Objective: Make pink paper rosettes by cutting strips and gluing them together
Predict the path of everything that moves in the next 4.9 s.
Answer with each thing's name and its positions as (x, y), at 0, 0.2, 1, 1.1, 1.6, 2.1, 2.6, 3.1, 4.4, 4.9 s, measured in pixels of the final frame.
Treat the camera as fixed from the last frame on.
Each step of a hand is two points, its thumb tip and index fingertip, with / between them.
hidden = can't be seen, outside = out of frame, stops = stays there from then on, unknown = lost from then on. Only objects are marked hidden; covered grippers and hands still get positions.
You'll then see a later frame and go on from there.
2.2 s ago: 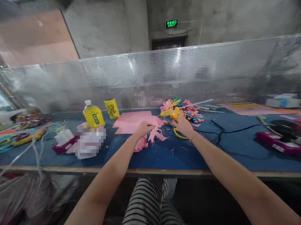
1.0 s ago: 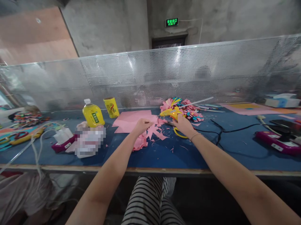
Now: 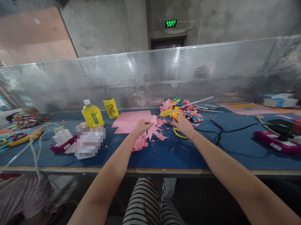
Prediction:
yellow hot glue gun: (172, 112) (172, 112) (204, 121) (208, 122) stops
pink paper rosette: (140, 142) (140, 142) (140, 142) (140, 142) (140, 142) (137, 143) (143, 143) (151, 116) (158, 119) (145, 112)
pink paper strip with notched end: (152, 127) (152, 126) (152, 121) (151, 121) (159, 126) (164, 129) (169, 127) (173, 123) (169, 127) (170, 127)
left hand: (154, 124)/(149, 128) (153, 124)/(149, 128) (152, 121)/(151, 121) (153, 120)/(151, 121) (159, 125)/(158, 126) (139, 138)/(136, 138) (142, 135)/(144, 135) (147, 121)/(146, 119) (153, 123)/(152, 120) (141, 116)/(139, 116)

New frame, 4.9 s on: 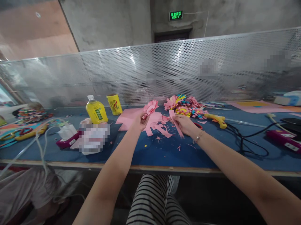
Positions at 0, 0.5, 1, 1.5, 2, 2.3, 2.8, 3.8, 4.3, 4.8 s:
pink paper rosette: (150, 109) (159, 113) (162, 115) (162, 114) (161, 113) (161, 112) (161, 111) (161, 120) (158, 121) (158, 125)
pink paper strip with notched end: (176, 124) (170, 133) (171, 133) (170, 132) (170, 132) (170, 132) (169, 131) (162, 120) (161, 122) (160, 125)
left hand: (146, 113)/(144, 113) (153, 116)/(150, 117) (157, 116)/(153, 118) (157, 115)/(154, 116) (157, 115)/(154, 116) (156, 114)/(153, 115) (156, 113)/(154, 113) (156, 114)/(156, 114) (156, 115)/(157, 114) (159, 120)/(160, 117)
right hand: (173, 117)/(172, 117) (165, 126)/(165, 125) (165, 125)/(165, 122) (166, 125)/(164, 120) (166, 125)/(165, 119) (167, 124)/(166, 119) (167, 124)/(165, 119) (175, 121)/(167, 118) (172, 126)/(164, 120) (170, 132)/(164, 128)

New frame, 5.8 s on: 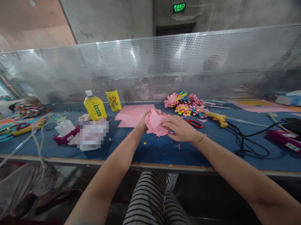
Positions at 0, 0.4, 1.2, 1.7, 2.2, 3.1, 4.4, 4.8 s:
pink paper rosette: (157, 122) (158, 122) (165, 109) (163, 109) (162, 110) (157, 121) (154, 126) (154, 126)
pink paper strip with notched end: (159, 123) (160, 123) (178, 129) (173, 129) (170, 130) (156, 139) (151, 141) (151, 141)
plain pink paper strip: (163, 129) (163, 129) (163, 129) (163, 129) (163, 129) hidden (171, 115) (165, 122)
left hand: (157, 115)/(160, 115) (157, 115)/(159, 115) (160, 112)/(154, 115) (158, 112)/(155, 114) (157, 112)/(155, 112) (151, 119)/(151, 119) (153, 114)/(153, 116) (167, 125)/(166, 121)
right hand: (168, 132)/(161, 126) (168, 131)/(162, 125) (171, 116)/(170, 111) (169, 118)/(169, 113) (171, 117)/(172, 115) (165, 131)/(166, 129) (180, 115)/(176, 114) (171, 119)/(168, 115)

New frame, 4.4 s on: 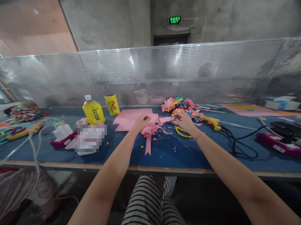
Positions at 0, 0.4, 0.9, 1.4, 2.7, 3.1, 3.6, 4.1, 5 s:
plain pink paper strip: (167, 119) (160, 126) (160, 128) (157, 125) (149, 114) (148, 113) (148, 111) stops
scissors with red and yellow handles: (181, 129) (181, 129) (181, 129) (181, 129) (176, 125) (171, 127) (171, 127) (169, 128) (167, 126)
left hand: (150, 118)/(150, 120) (163, 129)/(163, 125) (165, 128)/(156, 129) (160, 121)/(156, 125) (150, 115)/(149, 116) stops
right hand: (176, 119)/(172, 118) (168, 123)/(164, 119) (164, 122)/(167, 124) (173, 123)/(172, 123) (168, 123)/(172, 125) (164, 127)/(169, 127) (164, 127)/(167, 128) (162, 127)/(167, 129) (160, 126)/(165, 129)

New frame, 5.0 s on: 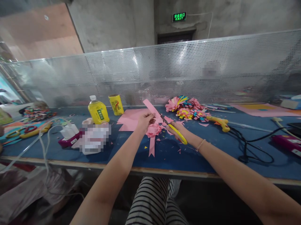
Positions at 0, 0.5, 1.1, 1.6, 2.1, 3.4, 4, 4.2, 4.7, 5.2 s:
plain pink paper strip: (152, 110) (153, 109) (153, 110) (153, 110) (153, 111) (157, 114) (155, 115) (156, 115) (158, 115) (158, 117)

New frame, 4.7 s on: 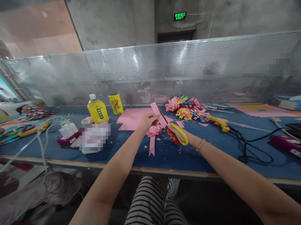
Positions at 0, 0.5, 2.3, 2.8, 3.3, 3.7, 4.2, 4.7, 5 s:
plain pink paper strip: (158, 114) (158, 116) (161, 122) (163, 124) (165, 125) (166, 126) (156, 115) (155, 112) (155, 111)
left hand: (160, 116)/(157, 120) (160, 116)/(157, 120) (160, 116)/(156, 121) (162, 118)/(158, 122) (164, 120)/(160, 123) (164, 121)/(160, 124) (154, 114)/(152, 114) (155, 111)/(153, 113) (159, 115)/(156, 115)

